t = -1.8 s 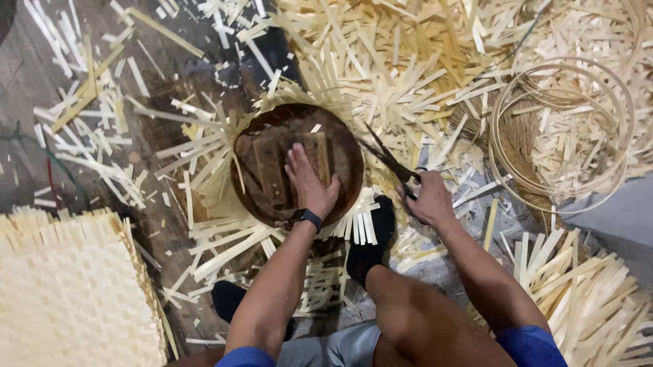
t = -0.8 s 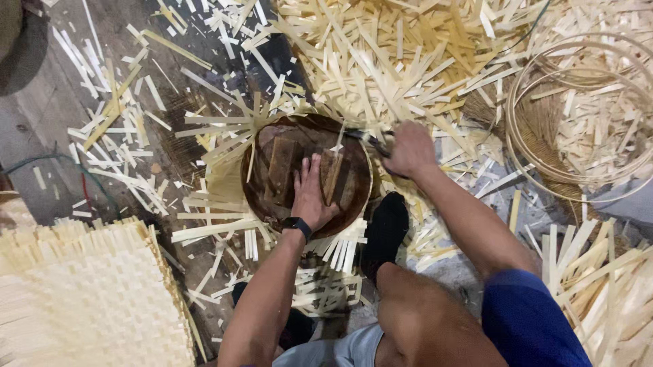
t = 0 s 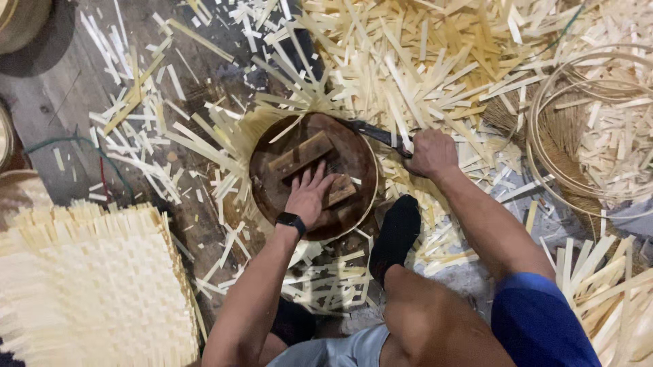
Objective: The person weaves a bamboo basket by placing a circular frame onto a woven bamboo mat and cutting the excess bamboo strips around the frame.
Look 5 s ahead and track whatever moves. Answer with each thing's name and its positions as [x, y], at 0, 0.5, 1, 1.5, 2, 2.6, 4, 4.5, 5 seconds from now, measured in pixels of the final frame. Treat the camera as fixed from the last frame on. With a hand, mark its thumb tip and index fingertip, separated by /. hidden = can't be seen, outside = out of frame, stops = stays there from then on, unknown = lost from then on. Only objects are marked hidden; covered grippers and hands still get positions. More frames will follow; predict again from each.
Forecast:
black scissors: [380, 135] [375, 132] [364, 133] [352, 135] [349, 132] [348, 130] [347, 136] [351, 136] [345, 135]
round wooden mold: [313, 176] [312, 179] [315, 182] [306, 185] [303, 181] [302, 185] [307, 187] stops
round woven bamboo tray: [313, 177] [312, 179] [315, 182] [306, 185] [303, 181] [302, 185] [307, 187] stops
left hand: [318, 199]/[334, 171] [309, 201]/[331, 181] [309, 217]/[329, 196] [340, 166]/[278, 168] [349, 183]/[289, 158] [342, 213]/[303, 159] [307, 221]/[332, 198] [313, 239]/[331, 213] [337, 177]/[274, 175]
right hand: [397, 153]/[421, 144] [394, 151]/[414, 134] [397, 151]/[410, 137] [381, 153]/[403, 138] [382, 146]/[397, 134] [380, 155]/[395, 146] [380, 154]/[396, 142] [386, 152]/[403, 140] [384, 154]/[399, 137]

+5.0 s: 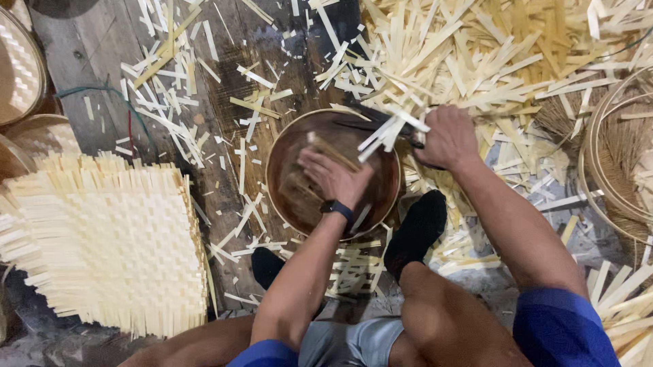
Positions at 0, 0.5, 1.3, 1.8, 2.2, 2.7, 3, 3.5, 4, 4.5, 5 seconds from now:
black scissors: [388, 124] [395, 129] [384, 127] [468, 95] [470, 100] stops
round wooden mold: [333, 174] [336, 177] [332, 177] [334, 179] [328, 183] [321, 174] [326, 167] [333, 172] [339, 149] [336, 159] [330, 169]
round woven bamboo tray: [333, 174] [336, 177] [331, 176] [334, 179] [333, 183] [323, 174] [328, 167] [335, 173] [337, 152] [335, 159] [291, 169]
left hand: [366, 165]/[302, 155] [372, 181]/[319, 146] [361, 209]/[339, 149] [362, 134]/[357, 115] [382, 141]/[367, 128] [286, 124]/[274, 120] [292, 120]/[279, 122] [281, 153]/[276, 154] [329, 208]/[328, 209] [283, 188]/[293, 192] [262, 198]/[276, 187]
right hand: [419, 147]/[438, 130] [423, 148]/[442, 135] [408, 142]/[431, 130] [462, 151]/[488, 133] [391, 180]/[397, 186] [384, 185]/[396, 179] [388, 184]/[398, 180] [394, 176]/[402, 176] [401, 167]/[404, 168] [314, 186]/[333, 148] [331, 173]/[342, 137]

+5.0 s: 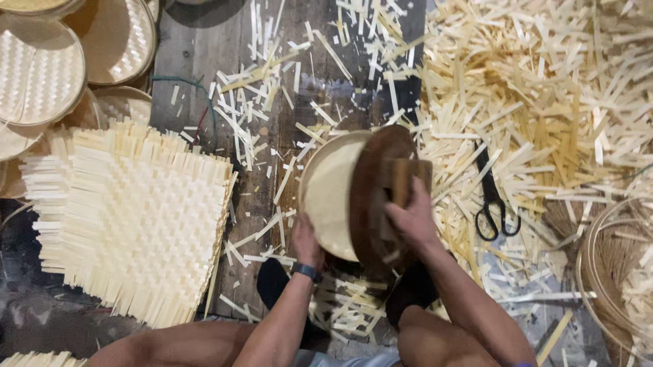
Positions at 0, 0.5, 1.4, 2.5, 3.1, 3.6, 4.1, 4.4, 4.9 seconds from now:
round wooden mold: [386, 202] [480, 209] [361, 184] [360, 175] hidden hidden hidden hidden hidden
round woven bamboo tray: [339, 196] [331, 109] outside stops
square woven bamboo mat: [138, 222] [138, 222] [138, 222] [144, 207] [362, 173] [365, 166] stops
left hand: [302, 214]/[312, 210] [316, 164]/[321, 164] [256, 199]/[235, 185] [186, 218]/[184, 222] [354, 250]/[351, 246] [330, 206]/[300, 186] [356, 246]/[374, 211] [352, 244]/[372, 211] [357, 244]/[378, 213]
right hand: [389, 206]/[403, 179] [481, 239]/[501, 195] [409, 203]/[404, 201] [414, 217]/[409, 221] [432, 211]/[433, 208] [425, 204]/[431, 204] [429, 197]/[434, 194] [429, 194]/[435, 192] [628, 264]/[651, 265]

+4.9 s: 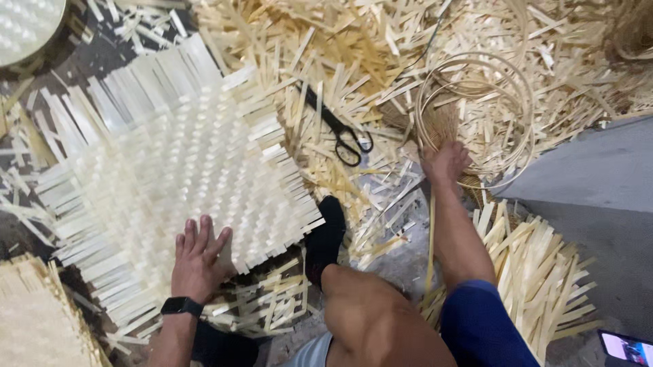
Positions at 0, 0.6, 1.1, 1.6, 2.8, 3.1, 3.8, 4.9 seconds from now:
square woven bamboo mat: [184, 183] [176, 179] [160, 197] stops
thin bamboo hoop: [474, 120] [477, 116] [477, 112] [73, 202] [321, 351] [131, 178] [183, 177] [162, 155]
left hand: [229, 267]/[228, 227] [230, 263]/[222, 223] [286, 219]/[236, 165] [78, 219]/[77, 193] [96, 285]/[182, 305] outside outside/[25, 244] [65, 240]/[114, 259]
right hand: [429, 145]/[440, 138] [438, 148]/[443, 144] [530, 89]/[501, 96] [310, 182]/[324, 119] [196, 283]/[233, 254] [367, 78]/[326, 46] [364, 89]/[341, 127] [345, 114]/[315, 141]

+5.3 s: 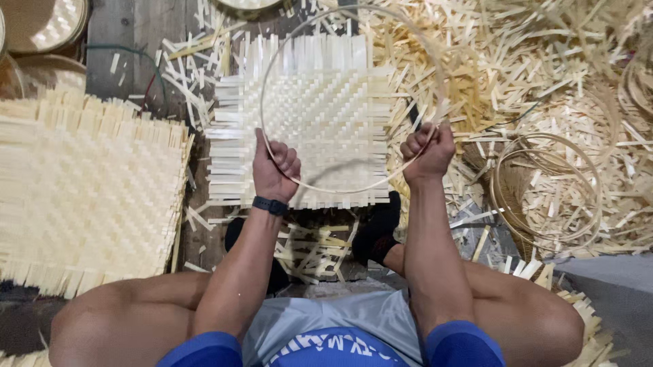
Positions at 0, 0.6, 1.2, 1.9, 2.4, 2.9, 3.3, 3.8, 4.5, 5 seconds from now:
square woven bamboo mat: [304, 124] [304, 124] [304, 124] [304, 124] [304, 124] [316, 113] [313, 118] [317, 141] [321, 155] [311, 167]
thin bamboo hoop: [353, 99] [320, 148] [321, 155] [321, 158] [315, 164] [328, 152] [318, 155] [318, 166] [320, 170] [312, 173]
left hand: [256, 130]/[273, 148] [262, 158]/[257, 148] [263, 165]/[258, 155] [265, 170]/[261, 159] [259, 167]/[255, 163] [309, 100]/[309, 98] [311, 94]/[304, 108] [309, 102]/[299, 116] [310, 104]/[300, 118] [273, 120]/[269, 140]
right hand: [449, 123]/[434, 132] [375, 148]/[379, 139] [374, 153]/[377, 150] [373, 155]/[376, 153] [358, 163]/[363, 153] [302, 201]/[296, 174] [322, 93]/[323, 96] [347, 112]/[350, 127] [354, 117]/[355, 135] [355, 119]/[354, 135]

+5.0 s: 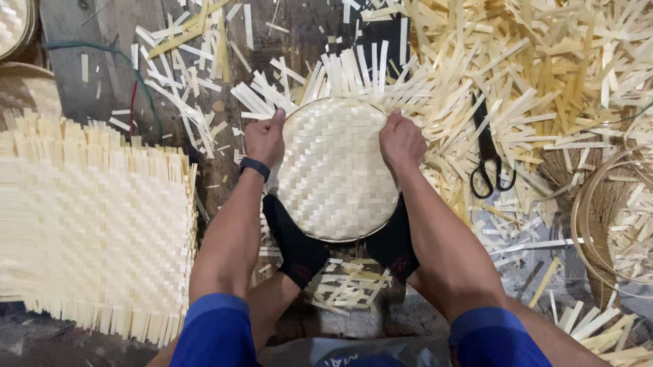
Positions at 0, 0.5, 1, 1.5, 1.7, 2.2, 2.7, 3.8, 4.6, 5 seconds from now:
round wooden mold: hidden hidden hidden hidden [364, 156] [350, 166] [354, 155] [338, 143] [336, 150] [335, 148]
square woven bamboo mat: [335, 167] [329, 146] [323, 163] [343, 126] [357, 161] [350, 170] [354, 158] [338, 145] [333, 152] [334, 152]
thin bamboo hoop: [336, 169] [329, 146] [323, 163] [343, 126] [345, 138] [350, 166] [354, 155] [338, 143] [336, 150] [335, 148]
left hand: [282, 111]/[280, 135] [223, 144]/[236, 154] [245, 154]/[247, 155] [233, 139]/[249, 145] [222, 131]/[241, 127] [283, 150]/[263, 135] [346, 168]/[324, 129] [331, 145]/[344, 103] [354, 208]/[364, 154] [350, 195]/[367, 151]
right hand: [396, 109]/[392, 126] [530, 144]/[526, 145] [407, 200]/[417, 188] [419, 166]/[430, 156] [497, 152]/[470, 162] [425, 187]/[430, 182] [424, 223]/[427, 222] [504, 182]/[490, 182] [462, 89]/[454, 85] [422, 115]/[424, 114]

